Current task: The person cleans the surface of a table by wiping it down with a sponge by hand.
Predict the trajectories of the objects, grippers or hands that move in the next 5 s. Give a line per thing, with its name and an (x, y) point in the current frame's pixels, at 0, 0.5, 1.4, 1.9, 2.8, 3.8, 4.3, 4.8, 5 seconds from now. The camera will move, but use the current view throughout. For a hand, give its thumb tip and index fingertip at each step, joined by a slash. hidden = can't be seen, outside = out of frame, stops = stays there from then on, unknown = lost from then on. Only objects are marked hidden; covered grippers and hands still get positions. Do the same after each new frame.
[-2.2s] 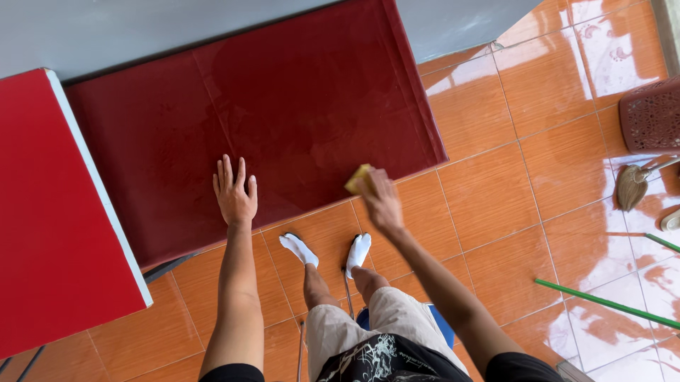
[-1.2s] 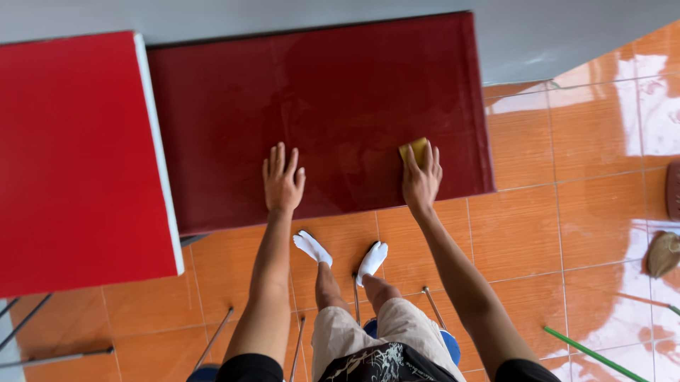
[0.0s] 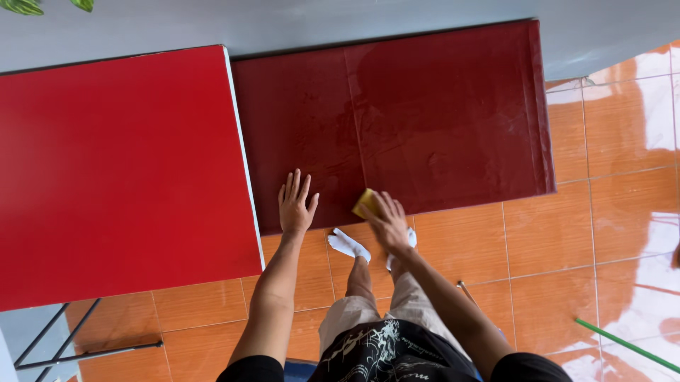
yellow sponge: (368, 205) (346, 165) (341, 196) (369, 150) (331, 155) (354, 126) (323, 128) (300, 81) (345, 91)
left hand: (317, 193)/(309, 175) (315, 195)/(306, 177) (314, 192)/(308, 175) (314, 193)/(308, 178) (310, 195)/(302, 180) (283, 154)/(276, 131) stops
right hand: (371, 219)/(364, 204) (347, 170)/(346, 161) (341, 211)/(334, 195) (363, 164)/(363, 151) (331, 171)/(325, 158) (349, 143)/(348, 123) (322, 145)/(315, 128) (301, 99)/(297, 76) (347, 104)/(341, 88)

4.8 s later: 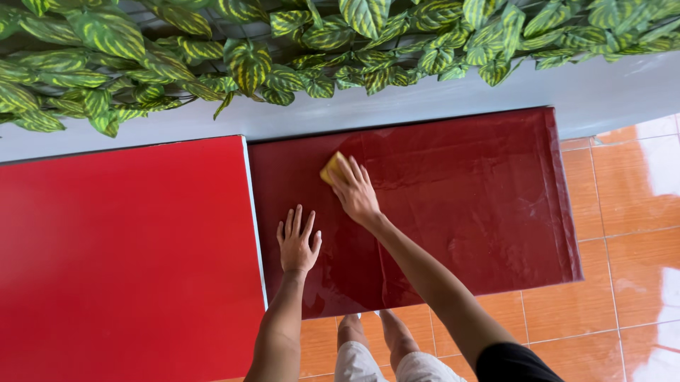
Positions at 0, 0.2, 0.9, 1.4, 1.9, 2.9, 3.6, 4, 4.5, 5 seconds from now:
yellow sponge: (335, 170) (376, 175) (382, 169) (314, 173) (317, 144) (283, 189) (300, 179) (358, 187) (349, 195) (349, 195)
left hand: (318, 232)/(312, 212) (319, 231)/(312, 210) (319, 232)/(312, 212) (316, 234)/(309, 214) (316, 236)/(309, 215) (285, 235)/(275, 220) (282, 225)/(261, 218) (294, 230)/(272, 218) (345, 252)/(338, 232) (436, 243)/(432, 224)
right hand: (336, 185)/(332, 167) (378, 186)/(371, 172) (384, 184)/(374, 174) (317, 185)/(308, 168) (307, 160)/(304, 142) (271, 206)/(259, 193) (295, 198)/(280, 184) (350, 209)/(348, 187) (434, 257)/(450, 240) (551, 277)/(568, 260)

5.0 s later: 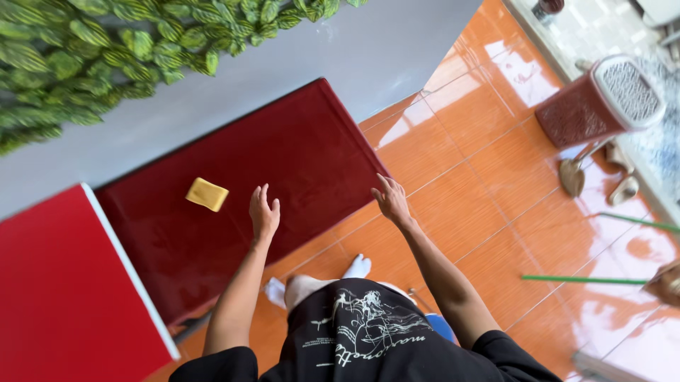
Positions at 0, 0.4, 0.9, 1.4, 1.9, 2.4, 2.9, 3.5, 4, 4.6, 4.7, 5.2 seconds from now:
dark maroon table: (242, 198) (242, 198) (242, 198) (242, 198) (242, 198) (410, 208) (428, 216) (404, 227) (239, 208) stops
left hand: (277, 196)/(265, 180) (324, 183)/(308, 172) (370, 181)/(351, 179) (432, 168)/(420, 174) (488, 124)/(485, 122) (535, 151)/(521, 144) (556, 154)/(540, 145) (521, 164)/(514, 151) (481, 189)/(473, 192) (317, 268)/(310, 269) (291, 283)/(284, 283) (187, 310)/(175, 309)
right hand: (372, 189)/(380, 171) (396, 144)/(396, 124) (411, 118)/(402, 101) (413, 101)/(395, 93) (418, 90)/(408, 84) (457, 81)/(458, 87) (479, 87)/(476, 90) (447, 105)/(447, 106) (415, 171)/(395, 154) (285, 217)/(273, 208) (262, 233)/(251, 222) (189, 248)/(182, 232)

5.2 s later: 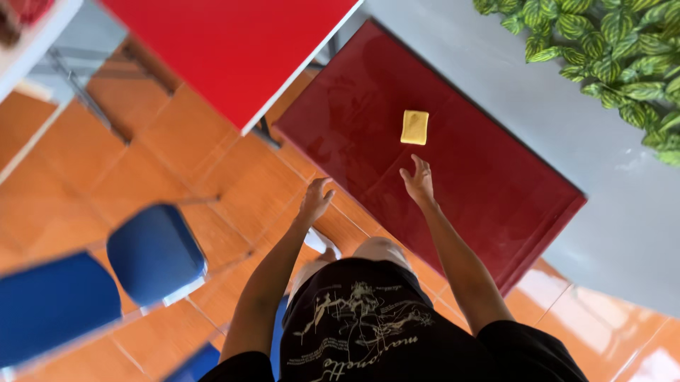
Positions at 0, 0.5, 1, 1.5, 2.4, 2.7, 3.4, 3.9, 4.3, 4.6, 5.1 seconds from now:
yellow sponge: (414, 127) (414, 127) (387, 132) (399, 152) (338, 148) (374, 180) (374, 176) (345, 198) (327, 166) (353, 215) (331, 192)
left hand: (334, 189)/(331, 176) (320, 142)/(325, 120) (321, 120)/(332, 101) (323, 111)/(334, 98) (324, 106)/(334, 94) (325, 106)/(334, 93) (318, 124)/(327, 106) (312, 136)/(322, 116) (308, 137)/(319, 116) stops
right hand: (399, 169)/(412, 154) (397, 145)/(422, 129) (381, 109)/(403, 100) (387, 121)/(400, 115) (331, 129)/(345, 117) (368, 154)/(381, 144) (365, 154)/(380, 146) (344, 184)/(354, 174) (328, 161)/(336, 152) (348, 207)/(361, 201) (330, 193)/(342, 186)

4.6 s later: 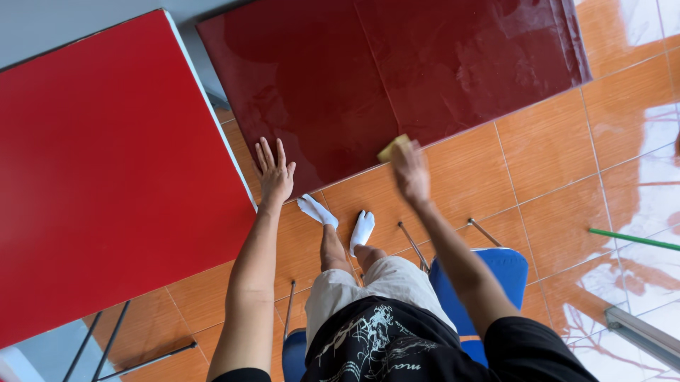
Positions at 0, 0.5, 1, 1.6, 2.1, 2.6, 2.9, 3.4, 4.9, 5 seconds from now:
yellow sponge: (394, 150) (366, 158) (456, 132) (513, 124) (437, 143) (466, 120) (314, 164) (349, 151) (297, 140) (318, 119)
left hand: (295, 164)/(278, 140) (293, 167)/(277, 143) (291, 167)/(274, 143) (289, 154)/(274, 126) (276, 147)/(264, 119) (294, 134)/(286, 110) (298, 134)/(283, 108) (295, 136)/(279, 107) (264, 126)/(250, 107) (264, 125)/(251, 107)
right hand: (395, 165)/(396, 147) (368, 174)/(368, 159) (453, 132)/(458, 130) (525, 118)/(519, 112) (440, 137)/(449, 138) (462, 117)/(466, 115) (333, 151)/(324, 150) (345, 145)/(360, 145) (304, 149)/(290, 137) (318, 126)/(307, 114)

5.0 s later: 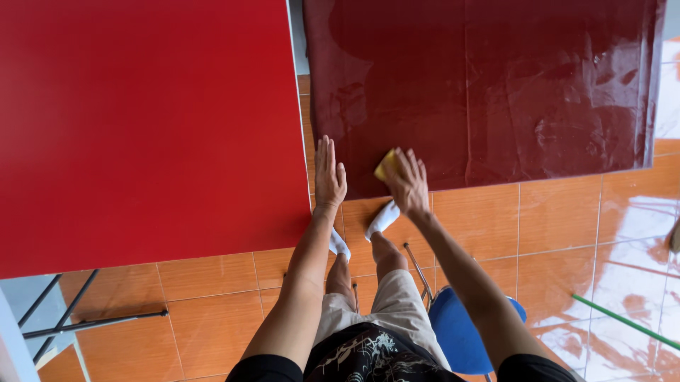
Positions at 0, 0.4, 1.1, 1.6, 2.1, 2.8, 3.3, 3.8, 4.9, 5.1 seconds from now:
yellow sponge: (389, 167) (339, 132) (301, 131) (289, 64) (299, 22) (283, 18) (344, 120) (326, 150) (368, 129) (341, 164)
left hand: (339, 161)/(330, 139) (333, 167)/(320, 146) (317, 174)/(301, 153) (315, 173)/(300, 151) (315, 171)/(299, 149) (318, 171)/(301, 148) (315, 170)/(298, 151) (324, 170)/(307, 153) (310, 152)/(302, 127) (311, 152)/(303, 129)
right hand: (386, 173)/(380, 159) (342, 143)/(332, 132) (310, 143)/(294, 129) (293, 83)/(279, 60) (299, 41)/(290, 18) (278, 19)/(277, 12) (350, 129)/(333, 119) (333, 162)/(321, 146) (362, 140)/(359, 123) (346, 177)/(335, 161)

